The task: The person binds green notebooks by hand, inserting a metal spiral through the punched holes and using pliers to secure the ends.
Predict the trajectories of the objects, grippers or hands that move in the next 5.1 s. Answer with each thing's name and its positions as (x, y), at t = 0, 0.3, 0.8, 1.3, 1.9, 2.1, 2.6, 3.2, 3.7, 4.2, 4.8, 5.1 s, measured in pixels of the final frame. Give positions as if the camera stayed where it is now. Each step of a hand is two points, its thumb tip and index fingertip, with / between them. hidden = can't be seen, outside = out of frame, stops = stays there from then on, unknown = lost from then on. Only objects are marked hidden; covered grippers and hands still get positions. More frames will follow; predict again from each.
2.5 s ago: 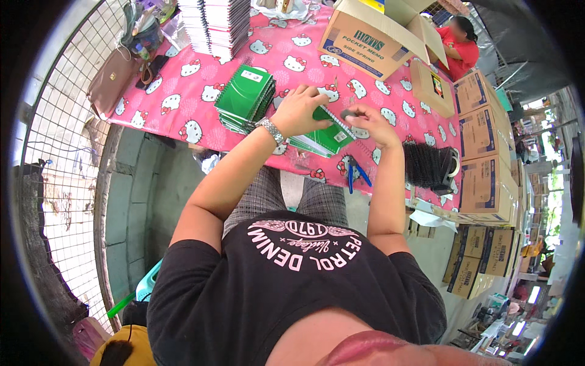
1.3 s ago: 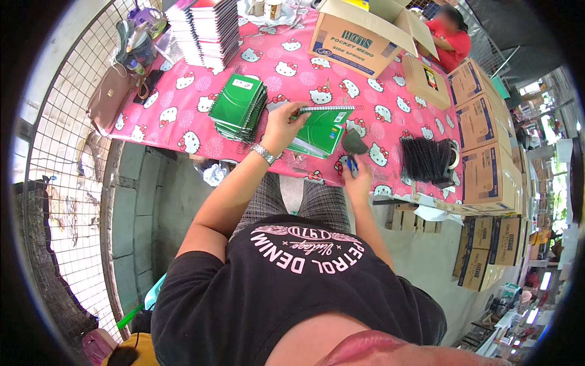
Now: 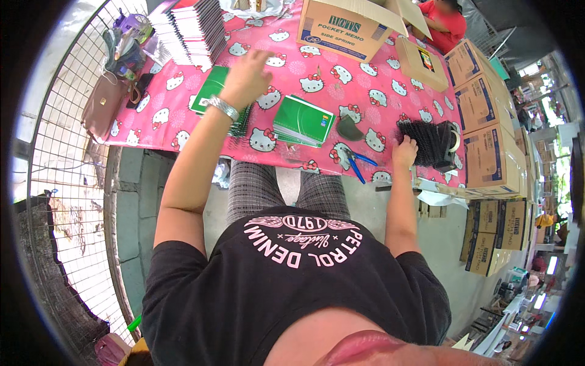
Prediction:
black spiral coil: hidden hidden (387, 131) (390, 124) (377, 118) (372, 117) (369, 115) (370, 114) (366, 113) (363, 112) (348, 115) (349, 116)
left hand: (271, 73)/(273, 57) (306, 139)/(315, 132) (335, 117)/(328, 102) (334, 116)/(327, 107) (333, 115)/(325, 109) (334, 114)/(326, 108) (332, 118)/(325, 108) (326, 114)/(328, 105) (324, 113)/(328, 106) (323, 115)/(327, 105) (326, 114)/(329, 106) (328, 114)/(330, 106)
right hand: (398, 139)/(405, 138) (406, 136)/(409, 135) (384, 126)/(382, 122) (394, 120)/(390, 113) (378, 110)/(374, 102) (375, 108)/(370, 102) (373, 106)/(369, 98) (371, 107)/(371, 94) (371, 104)/(363, 101) (367, 105)/(362, 95) (340, 119)/(339, 108) (341, 119)/(338, 110)

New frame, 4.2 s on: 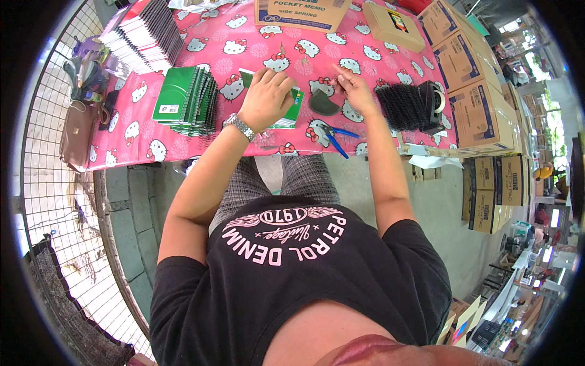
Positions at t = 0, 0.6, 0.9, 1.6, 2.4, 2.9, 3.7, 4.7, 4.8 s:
blue-handled pliers: (335, 136) (335, 136) (335, 136) (335, 136) (335, 136) (335, 136) (335, 136) (302, 113) (280, 109)
dark green rubber pad: (323, 103) (323, 103) (323, 103) (315, 98) (308, 93) (311, 87) (301, 74) (305, 95) (305, 95)
black spiral coil: (335, 84) (317, 91) (318, 91) (311, 96) (296, 97) (290, 92) (282, 85) (283, 75) (284, 74)
left hand: (289, 95)/(291, 83) (292, 93)/(293, 84) (295, 93)/(295, 84) (296, 103)/(296, 90) (292, 105)/(282, 92) (291, 104)/(280, 87) (267, 92)/(262, 76) (266, 89)/(260, 81) (266, 91)/(261, 81)
right hand: (338, 76)/(331, 67) (308, 96)/(306, 85) (310, 95)/(304, 87) (308, 98)/(308, 92) (315, 99)/(307, 91) (319, 95)/(312, 86) (306, 75)/(300, 71) (301, 129)/(309, 106) (282, 120)/(288, 97)

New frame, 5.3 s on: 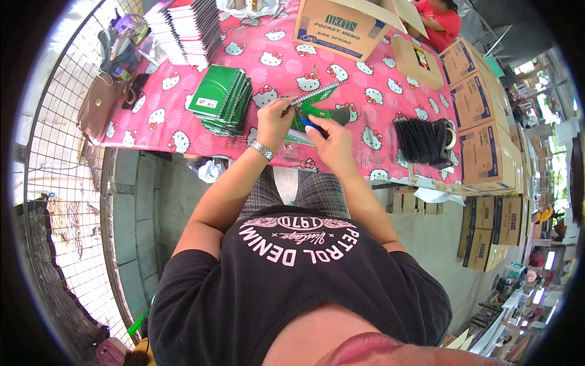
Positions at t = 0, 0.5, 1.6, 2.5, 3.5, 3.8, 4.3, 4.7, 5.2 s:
blue-handled pliers: (312, 124) (343, 156) stops
dark green rubber pad: (341, 115) (341, 115) (341, 115) hidden (342, 115) (346, 105) (338, 108) (342, 105) (323, 107)
green notebook: (312, 102) (207, 87) (215, 90) stops
black spiral coil: (314, 93) (190, 82) (232, 93) stops
black spiral coil: hidden hidden (341, 108) (333, 117) hidden hidden (317, 113) stops
left hand: (292, 107)/(294, 98) (190, 93)/(181, 85) (299, 129)/(308, 123) (318, 118)/(313, 108) (327, 123)/(326, 115) (325, 126)/(325, 113) (318, 126)/(308, 108) (317, 126)/(307, 106) (314, 120)/(307, 104)
right hand: (308, 129)/(311, 119) (344, 153)/(350, 146) (341, 118)/(339, 105) (331, 120)/(329, 110) (341, 120)/(344, 111) (355, 107)/(345, 95) (352, 116)/(333, 103) (344, 114)/(328, 104) (339, 112)/(324, 99)

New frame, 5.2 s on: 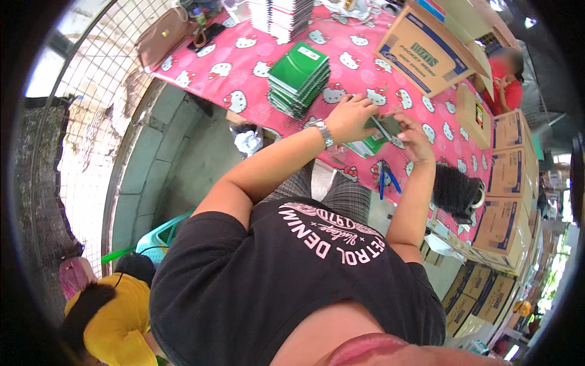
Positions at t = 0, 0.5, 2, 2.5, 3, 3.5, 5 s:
blue-handled pliers: (387, 177) (387, 177) (369, 133) (369, 128) (369, 130) (393, 176) (391, 179)
dark green rubber pad: (390, 125) (393, 115) (415, 151) (415, 151) (415, 151) (415, 151) hidden
green notebook: (371, 131) (371, 130) (375, 119) (374, 116) (375, 114) (302, 69) (302, 69)
green notebook: hidden hidden hidden hidden hidden (368, 126) (355, 121)
black spiral coil: (381, 129) (380, 121) (380, 104) (378, 103) (379, 104) hidden hidden
left hand: (375, 134)/(374, 116) (370, 121)/(372, 106) (365, 109)/(357, 105) (361, 107)/(358, 103) (357, 111)/(358, 104) (344, 34)/(343, 27) (386, 134)/(383, 124)
right hand: (400, 136)/(390, 118) (407, 128)/(393, 110) (360, 144)/(379, 125) (361, 140)/(377, 122) (366, 135)/(370, 123) (389, 174)/(401, 165) (400, 129)/(399, 118)

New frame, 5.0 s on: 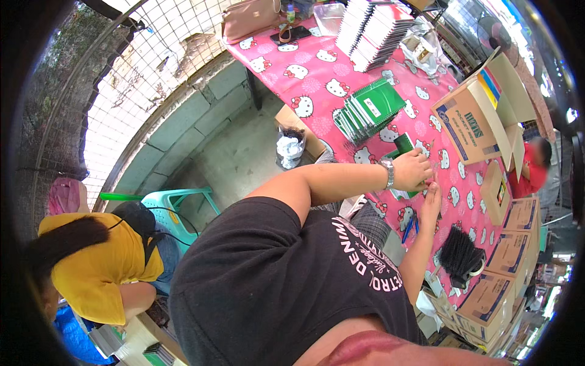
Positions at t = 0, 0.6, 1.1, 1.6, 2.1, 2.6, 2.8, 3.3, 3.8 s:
dark green rubber pad: hidden hidden hidden hidden (449, 211) (434, 206) (437, 208) (443, 191) (433, 185)
green notebook: (405, 163) (408, 161) (407, 162) (409, 165) (415, 171) (411, 171) (412, 172) (411, 170) (415, 174)
black spiral coil: (427, 187) (429, 178) (426, 182) (419, 164) (424, 172) (422, 173) (425, 174) (423, 173) (421, 178)
right hand: (435, 183)/(436, 173) (429, 181)/(428, 177) (427, 184)/(430, 177) (425, 193)/(439, 187) (436, 211)/(449, 205) (428, 200)/(445, 205) (427, 207)/(442, 206) (447, 189)/(436, 176) (434, 182)/(428, 177)

